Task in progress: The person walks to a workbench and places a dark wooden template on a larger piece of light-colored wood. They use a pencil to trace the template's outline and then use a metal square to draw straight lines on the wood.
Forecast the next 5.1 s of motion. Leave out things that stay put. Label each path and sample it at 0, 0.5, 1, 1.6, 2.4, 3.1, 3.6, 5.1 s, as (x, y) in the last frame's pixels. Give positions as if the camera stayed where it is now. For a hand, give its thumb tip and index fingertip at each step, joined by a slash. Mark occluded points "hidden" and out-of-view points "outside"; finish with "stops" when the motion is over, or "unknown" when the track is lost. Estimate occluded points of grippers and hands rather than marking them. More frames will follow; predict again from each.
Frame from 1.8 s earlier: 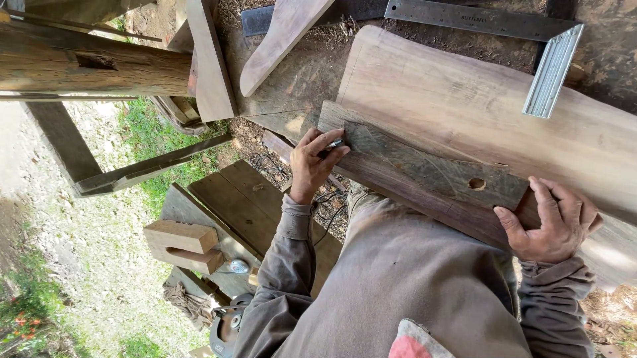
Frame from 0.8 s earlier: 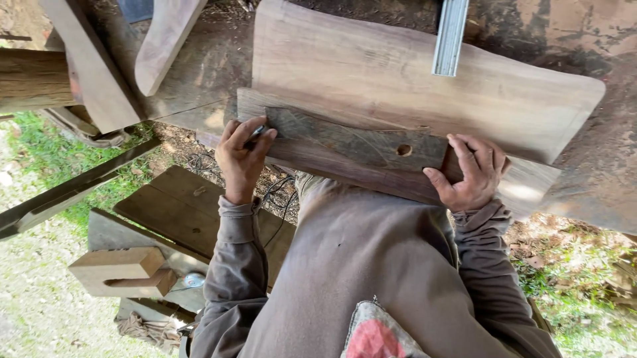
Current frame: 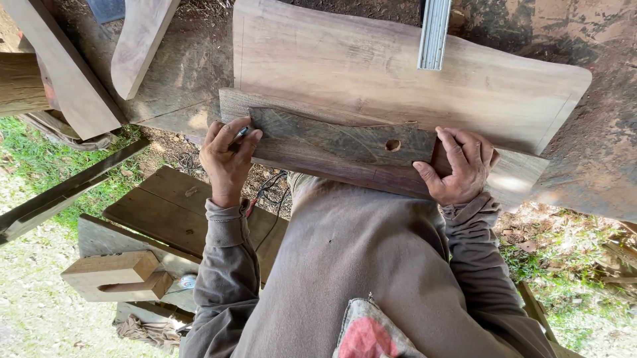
left hand: (260, 133)/(247, 121) (260, 133)/(247, 120) (259, 132)/(247, 119) (259, 132)/(247, 120) (257, 134)/(244, 121) (259, 142)/(231, 100) (257, 146)/(235, 107) (242, 141)/(237, 134)
right hand: (412, 164)/(439, 130) (412, 164)/(439, 130) (411, 163)/(439, 130) (411, 164)/(438, 131) (410, 164)/(436, 133) (408, 164)/(434, 130) (405, 169)/(433, 133) (421, 150)/(430, 148)

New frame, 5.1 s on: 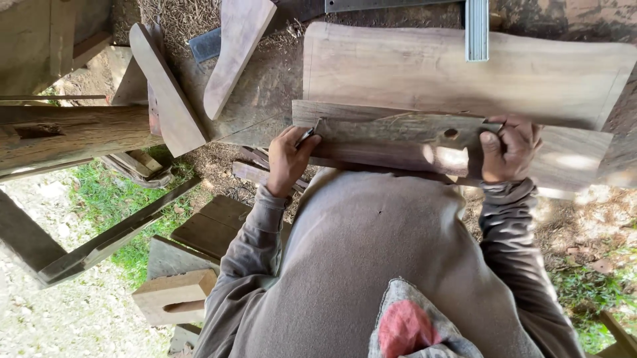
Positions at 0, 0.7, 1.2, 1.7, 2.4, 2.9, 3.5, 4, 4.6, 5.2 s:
dark wooden template with a hole: (406, 130) (370, 136) (430, 147) (388, 136) (373, 129) (373, 141) (377, 134) stops
pencil: (309, 133) (304, 177) (324, 153) (337, 137) (289, 138) (291, 136) (294, 145) (288, 140) (290, 134) (289, 134)
left hand: (317, 137)/(312, 133) (336, 148)/(318, 160) (406, 170)/(404, 149) (342, 158)/(333, 116) (317, 153)/(278, 124) (304, 140)/(295, 134) (306, 154)/(288, 127) (298, 142)/(289, 126) (301, 136)/(295, 119) (300, 136)/(294, 120)
right hand: (481, 132)/(487, 133) (455, 128)/(453, 119) (444, 152)/(422, 134) (442, 150)/(434, 157) (443, 150)/(457, 128) (440, 145)/(447, 122) (439, 153)/(461, 127) (440, 154)/(463, 126) (443, 151)/(469, 125) (440, 152)/(469, 123)

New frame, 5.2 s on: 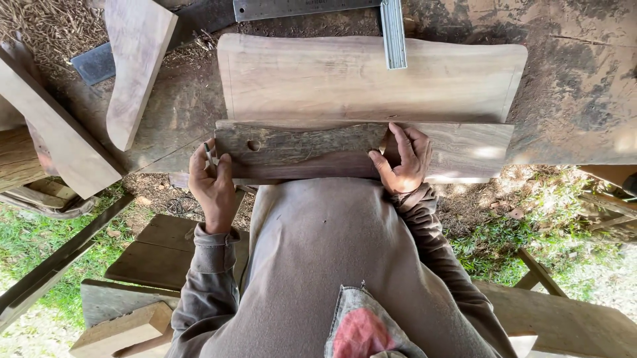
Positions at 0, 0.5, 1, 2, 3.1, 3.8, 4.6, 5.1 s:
dark wooden template with a hole: (303, 142) (307, 148) (307, 150) (310, 155) (308, 153) stops
pencil: (210, 156) (211, 160) (209, 163) (213, 170) (213, 165) stops
left hand: (223, 157)/(213, 140) (222, 160)/(207, 145) (226, 159)/(216, 150) (227, 167)/(222, 165) stops

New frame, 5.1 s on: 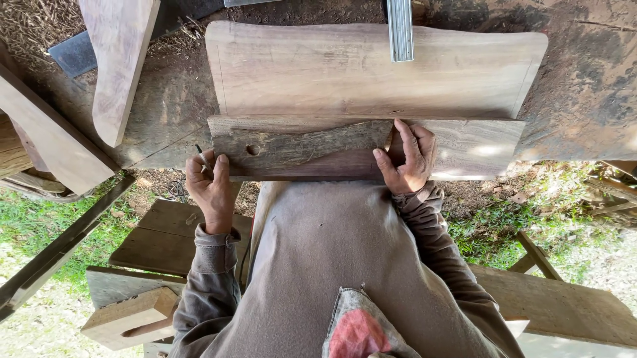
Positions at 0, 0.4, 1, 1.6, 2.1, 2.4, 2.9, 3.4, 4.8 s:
pencil: (204, 159) (192, 161) (189, 161) (190, 155) (188, 157) (193, 159) (194, 162) (198, 158) (166, 164)
left hand: (221, 157)/(216, 160) (210, 157)/(206, 156) (208, 157)/(205, 157) (209, 155)/(207, 154) (209, 155)/(205, 155) (205, 158)/(204, 160) (209, 157)/(209, 156) (213, 153)/(212, 157) (179, 157)/(196, 163)
right hand: (374, 151)/(398, 121) (367, 152)/(387, 124) (365, 151)/(385, 123) (362, 150)/(370, 131) (361, 150)/(369, 132) (354, 153)/(362, 136) (342, 174)/(342, 142) (329, 188)/(322, 151) (317, 190)/(314, 146)

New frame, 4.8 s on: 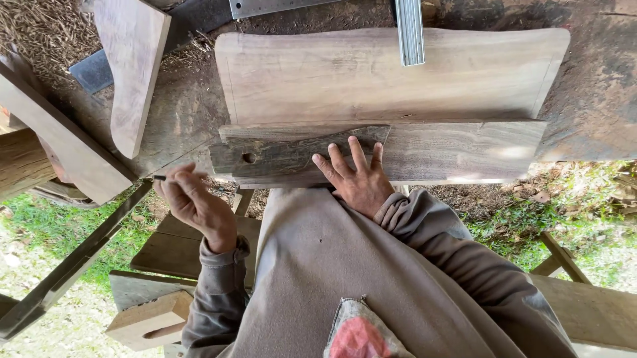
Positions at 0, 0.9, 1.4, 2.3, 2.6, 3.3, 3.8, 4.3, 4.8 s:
dark wooden template with a hole: (300, 153) (289, 155) (277, 156) (307, 155) (306, 154) (272, 154) (281, 154) (301, 147) (291, 158)
pencil: (171, 178) (348, 129) (333, 133) (218, 144) (213, 145) (326, 139) (337, 124) (275, 153) (179, 159)
left hand: (184, 171)/(201, 175) (355, 133)/(359, 125) (338, 137)/(337, 128) (232, 146)/(233, 145) (228, 146)/(226, 145) (338, 139)/(337, 133) (346, 129)/(350, 119) (298, 135)/(300, 124) (211, 165)/(200, 164)
right hand: (322, 199)/(317, 156) (328, 184)/(326, 155) (334, 192)/(325, 160) (324, 191)/(312, 158) (327, 184)/(312, 157) (332, 186)/(324, 155) (327, 182)/(326, 150) (326, 192)/(317, 154) (319, 191)/(313, 155)

